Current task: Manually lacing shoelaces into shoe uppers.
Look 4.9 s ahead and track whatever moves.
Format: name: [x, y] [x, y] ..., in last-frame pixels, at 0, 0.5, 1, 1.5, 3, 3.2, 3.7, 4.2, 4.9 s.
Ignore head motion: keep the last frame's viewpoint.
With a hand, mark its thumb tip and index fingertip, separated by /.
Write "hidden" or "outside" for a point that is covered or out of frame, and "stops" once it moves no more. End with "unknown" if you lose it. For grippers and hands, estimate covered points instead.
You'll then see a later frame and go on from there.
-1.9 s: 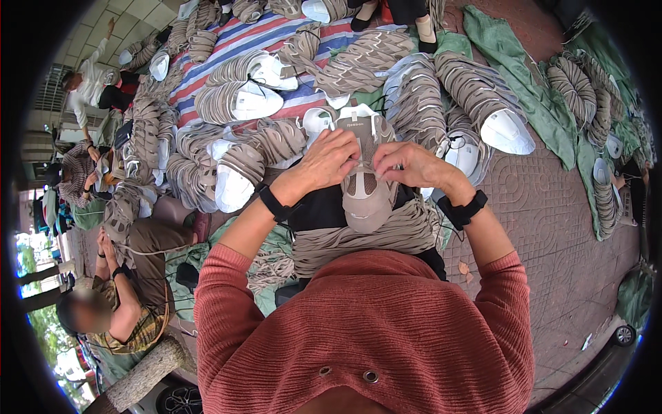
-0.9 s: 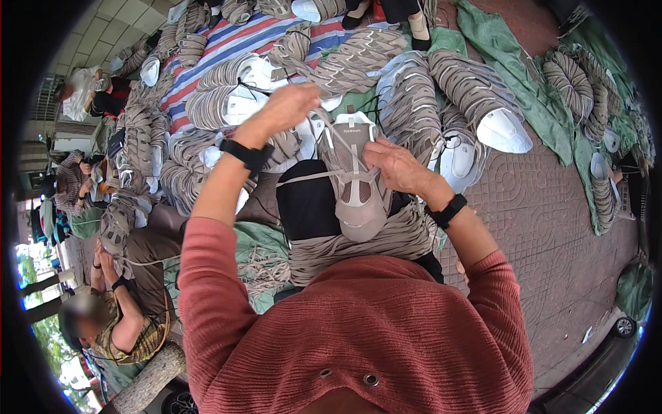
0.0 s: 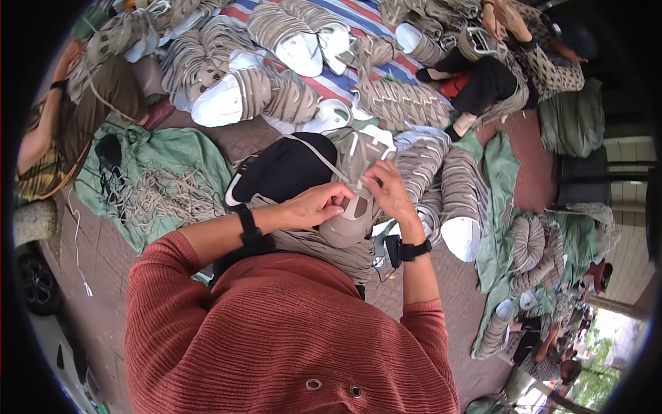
flat taupe shoelace: [350, 186] [358, 181] [362, 179] [364, 174] [357, 187] [354, 186] [357, 195] [365, 196] [353, 189]
left hand: [340, 211]/[348, 197] [371, 160]/[374, 166] [360, 166]/[360, 177] [379, 154]/[383, 160] [120, 102]/[121, 101] [157, 110]/[156, 110] [355, 179]/[363, 173] [356, 178]/[360, 176] [343, 165]/[341, 165]
right hand: [364, 181]/[369, 180] [362, 184]/[368, 181] [373, 173]/[367, 175] [368, 173]/[362, 174] [481, 273]/[478, 273] [471, 313]/[473, 312] [455, 285]/[455, 283] [422, 179]/[413, 175] [376, 167]/[373, 165]

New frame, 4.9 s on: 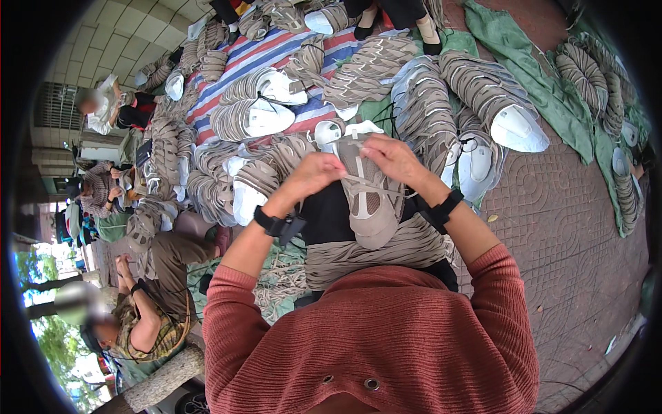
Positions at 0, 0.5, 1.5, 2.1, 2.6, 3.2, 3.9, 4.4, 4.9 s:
taupe shoe upper: [369, 187] [372, 182] [387, 179] [371, 183] [371, 183] [369, 185] [374, 181] [369, 183] [369, 185]
flat taupe shoelace: [368, 184] [361, 179] [384, 182] [369, 180] [361, 172] [361, 175] [397, 161] [366, 178] [366, 178]
left hand: [345, 174]/[345, 175] [187, 226]/[190, 216] [205, 281]/[203, 282] [345, 183]/[344, 181] [347, 181]/[348, 181] [351, 195]/[342, 184] [353, 168]/[346, 168] [347, 184]/[340, 177] [349, 180]/[338, 175]
right hand: [367, 152]/[366, 152] [374, 141]/[370, 145] [598, 203]/[597, 206] [411, 137]/[408, 132] [361, 168]/[353, 165] [359, 173]/[360, 170] [597, 105]/[594, 91] [375, 155]/[373, 153] [367, 159]/[377, 164]

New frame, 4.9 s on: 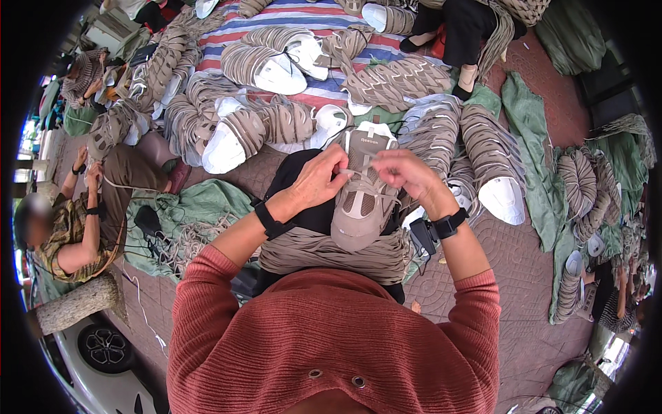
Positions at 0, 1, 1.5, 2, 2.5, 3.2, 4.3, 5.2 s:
left hand: [347, 175]/[341, 166] [349, 177]/[350, 171] [346, 178]/[347, 171] [341, 175]/[342, 167] [338, 180]/[340, 172] [340, 173]/[337, 168] [340, 147]/[337, 141] [354, 166]/[359, 162]
right hand: [374, 165]/[380, 173] [373, 200]/[380, 196] [378, 164]/[380, 158] [374, 162]/[373, 147] [364, 163]/[373, 155] [358, 163]/[370, 157] [390, 183]/[385, 185] [369, 174]/[365, 181]

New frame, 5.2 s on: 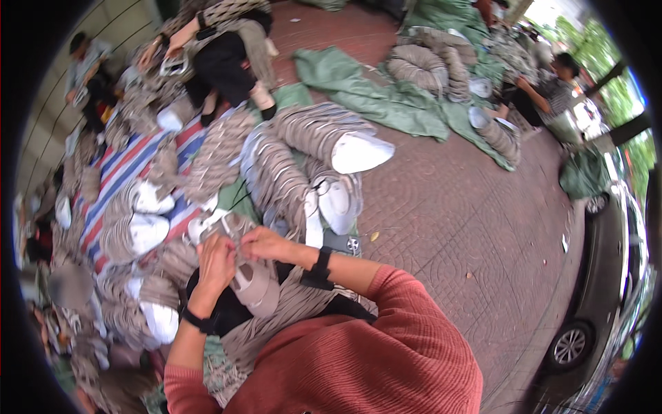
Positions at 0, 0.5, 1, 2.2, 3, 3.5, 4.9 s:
left hand: [229, 256]/[228, 250] [216, 252]/[198, 224] [235, 258]/[234, 250] [106, 350]/[105, 350] [229, 267]/[223, 256] [231, 262]/[224, 255] [230, 261]/[228, 255]
right hand: [241, 251]/[245, 258] [244, 252]/[248, 247] [250, 254]/[248, 248] [247, 244]/[240, 239] [237, 249]/[233, 247] [251, 245]/[245, 240] [250, 246]/[244, 245]

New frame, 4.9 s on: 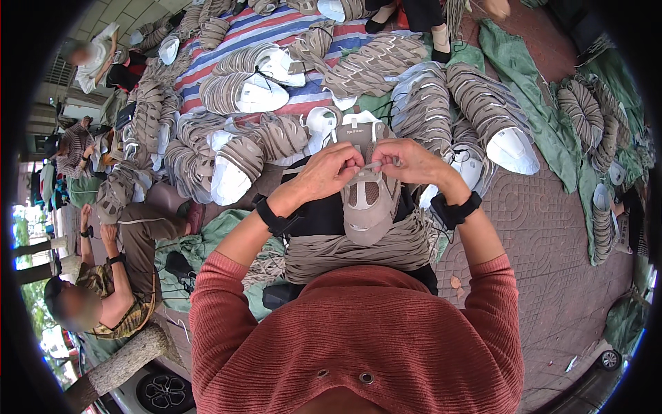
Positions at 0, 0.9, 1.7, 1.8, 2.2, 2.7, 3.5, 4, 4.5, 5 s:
flat taupe shoelace: [368, 170] [368, 170] [356, 169] [354, 170] [348, 160] [322, 163] [369, 165] [366, 163] [358, 160] [359, 165]
left hand: [354, 169]/[356, 162] [355, 165]/[350, 158] [327, 134]/[314, 157] [324, 125]/[312, 150] [231, 108]/[238, 113] [169, 167]/[172, 156] [174, 225]/[170, 224] [334, 162]/[334, 158] [340, 168]/[340, 163] [342, 165]/[338, 167]
right hand: [385, 167]/[381, 163] [391, 164]/[398, 165] [382, 154]/[378, 148] [380, 160]/[378, 155] [368, 160]/[369, 154] [329, 182]/[326, 178] [570, 194]/[565, 187] [439, 124]/[435, 121] [358, 149]/[354, 145] [354, 158]/[349, 151]

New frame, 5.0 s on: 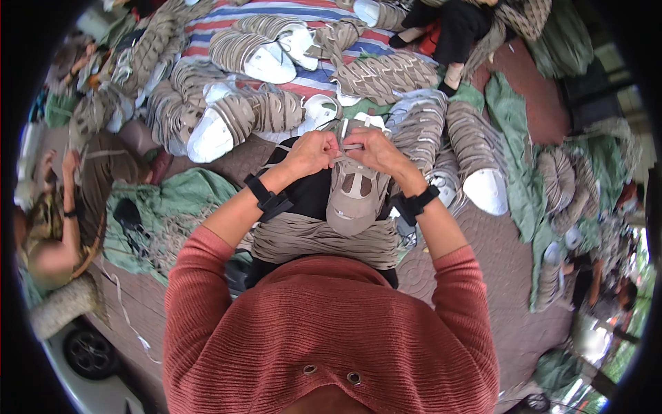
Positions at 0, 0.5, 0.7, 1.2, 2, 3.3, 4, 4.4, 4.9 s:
flat taupe shoelace: [353, 160] [365, 163] [366, 163] [375, 169] [342, 157] [361, 165] [341, 151] [341, 151] [348, 150]
left hand: [338, 155]/[332, 156] [336, 155]/[333, 150] [335, 144]/[329, 150] [347, 155]/[345, 147] [200, 109]/[203, 123] [357, 149]/[358, 150] [99, 86]/[101, 89] [131, 90]/[135, 92] [123, 83]/[128, 75]
right hand: [350, 153]/[348, 145] [406, 129]/[399, 131] [495, 130]/[487, 121] [537, 204]/[532, 202] [389, 155]/[383, 160] [369, 166]/[374, 146] [379, 153]/[381, 148] [372, 161]/[378, 157] [372, 159]/[374, 156]

